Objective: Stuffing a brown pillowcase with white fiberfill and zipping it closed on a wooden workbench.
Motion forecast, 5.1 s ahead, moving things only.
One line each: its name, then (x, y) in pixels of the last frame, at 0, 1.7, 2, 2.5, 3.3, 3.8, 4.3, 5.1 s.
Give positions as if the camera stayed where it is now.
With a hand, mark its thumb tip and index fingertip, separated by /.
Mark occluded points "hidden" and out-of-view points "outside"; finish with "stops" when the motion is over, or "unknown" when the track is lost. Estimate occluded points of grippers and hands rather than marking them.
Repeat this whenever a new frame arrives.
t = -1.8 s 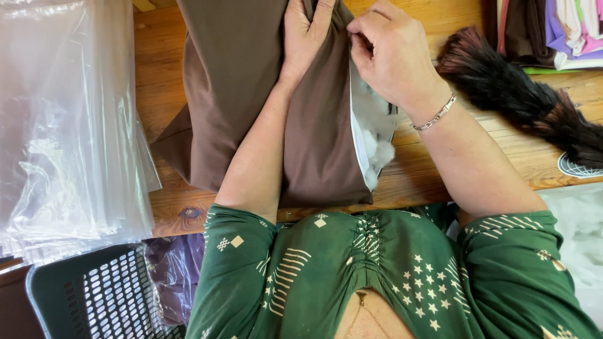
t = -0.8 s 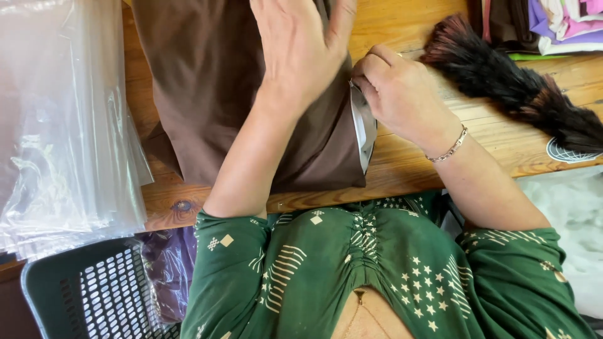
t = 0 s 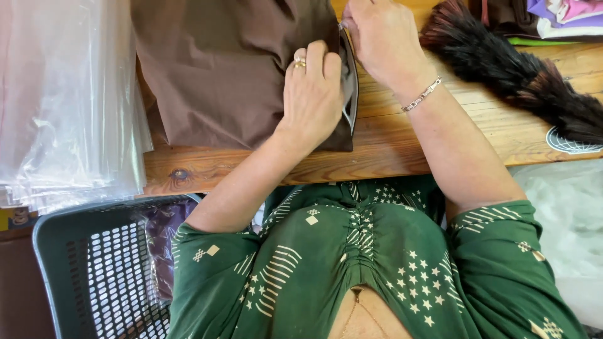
brown zippered pillowcase stuffed with fiberfill: (240, 57) (253, 48) (255, 49) (253, 51) (255, 46) (253, 54) (251, 57) (247, 59)
left hand: (325, 76)/(332, 72) (341, 61)/(331, 28) (344, 49)/(338, 34) (347, 22)/(339, 36) (344, 29)/(335, 33) (339, 30)/(340, 42) (342, 26)/(342, 38) (337, 21)/(335, 32)

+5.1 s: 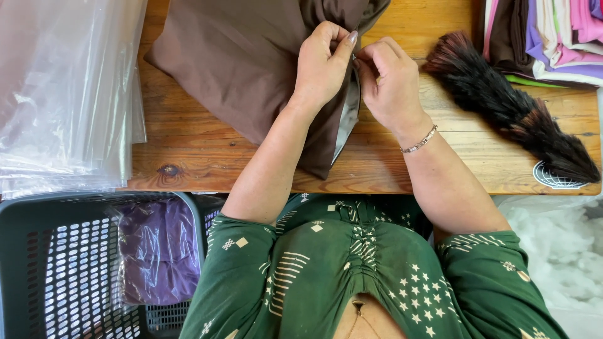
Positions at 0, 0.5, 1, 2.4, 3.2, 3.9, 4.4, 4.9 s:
brown zippered pillowcase stuffed with fiberfill: (259, 61) (257, 64) (254, 58) (294, 52) (286, 47) (281, 52) (304, 69) (280, 61)
left hand: (352, 36)/(349, 47) (356, 45)/(349, 54) (353, 33)/(342, 38) (379, 131)/(363, 127) (393, 2)/(385, 13) unknown
right hand: (361, 58)/(361, 62) (356, 67)/(360, 69) (360, 76)/(367, 83) (460, 8)/(452, 9) (416, 36)/(415, 41) (405, 44)/(396, 50) (401, 98)/(395, 98) (405, 69)/(412, 75)

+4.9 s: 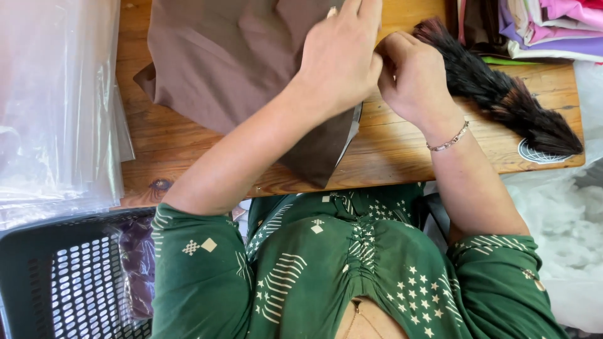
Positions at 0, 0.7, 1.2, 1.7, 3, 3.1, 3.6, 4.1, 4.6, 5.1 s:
brown zippered pillowcase stuffed with fiberfill: (259, 66) (268, 68) (282, 80) (260, 74) (274, 108) (278, 105) (282, 100) (278, 100) stops
left hand: (362, 54)/(366, 33) (375, 81)/(356, 81) unknown
right hand: (384, 63)/(391, 68) (413, 6)/(423, 15) (397, 58)/(389, 62) (386, 64)/(393, 72) (415, 54)/(418, 62) (419, 58)/(420, 68) (420, 57)/(420, 67) (414, 76)/(409, 81) (396, 86)/(386, 100) (412, 79)/(407, 97)

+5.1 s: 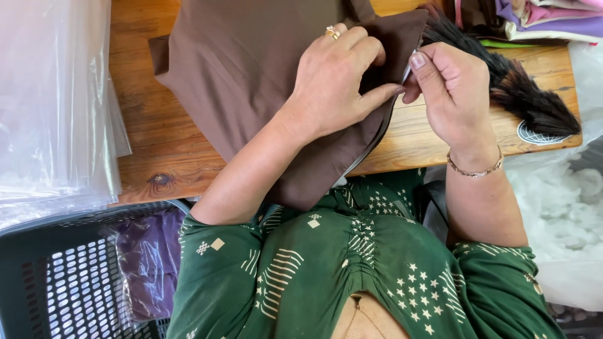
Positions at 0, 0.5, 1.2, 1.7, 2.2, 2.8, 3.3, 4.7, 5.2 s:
brown zippered pillowcase stuffed with fiberfill: (273, 80) (270, 82) (259, 69) (248, 63) (251, 55) stops
left hand: (404, 82)/(371, 67) (389, 65)/(365, 77) outside/(328, 24) outside/(296, 1) (337, 5)/(314, 24) (334, 16)/(315, 22) (352, 15)/outside (315, 10)/outside (332, 9)/(336, 8)
right hand: (413, 55)/(407, 76) (413, 54)/(409, 57) outside/(377, 16) outside/(327, 8) outside (342, 20)/(351, 3) (354, 7)/(360, 18) (352, 2)/(356, 5) (345, 5)/outside

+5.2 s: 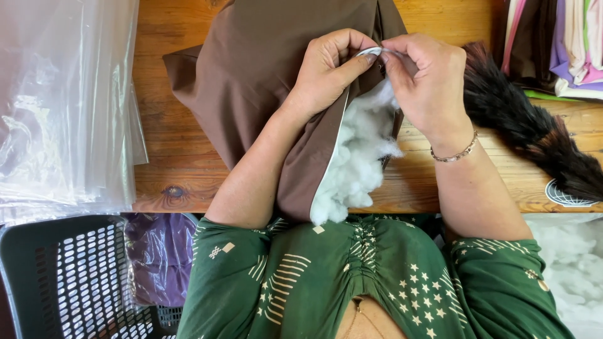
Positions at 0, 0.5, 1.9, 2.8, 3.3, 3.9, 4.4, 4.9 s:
brown zippered pillowcase stuffed with fiberfill: (283, 89) (282, 89) (278, 87) (279, 86) (278, 87) (270, 88) (260, 88) (276, 80)
left hand: (372, 56)/(377, 55) (378, 63)/(380, 54) (370, 56)/(361, 55) (363, 70)/(375, 80) (386, 51)/(361, 73) (331, 10)/(303, 37) (351, 32)/(325, 11) (369, 102)/(379, 93)
right hand: (387, 52)/(383, 46) (396, 54)/(391, 57) (335, 139)/(330, 114) (389, 71)/(391, 62) (380, 56)/(389, 61) (365, 84)/(364, 92) (382, 68)/(382, 73) (399, 60)/(401, 64)

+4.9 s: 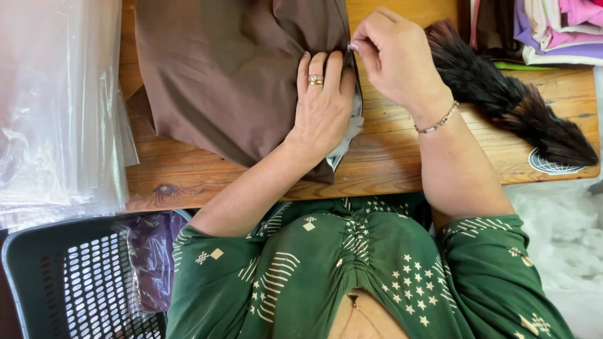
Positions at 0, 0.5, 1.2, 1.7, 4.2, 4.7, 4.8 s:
brown zippered pillowcase stuffed with fiberfill: (245, 71) (253, 59) (243, 47) (251, 52) (258, 47) (251, 47) (252, 46)
left hand: (337, 84)/(345, 75) (363, 122)/(361, 104) (335, 107)/(293, 85) (334, 134)/(347, 121) unknown
right hand: (360, 41)/(362, 45) (391, 11)/(390, 20) (391, 19)/(391, 29) (403, 4)/(402, 12) (335, 89)/(342, 94) (355, 66)/(359, 67) (362, 60)/(368, 63)

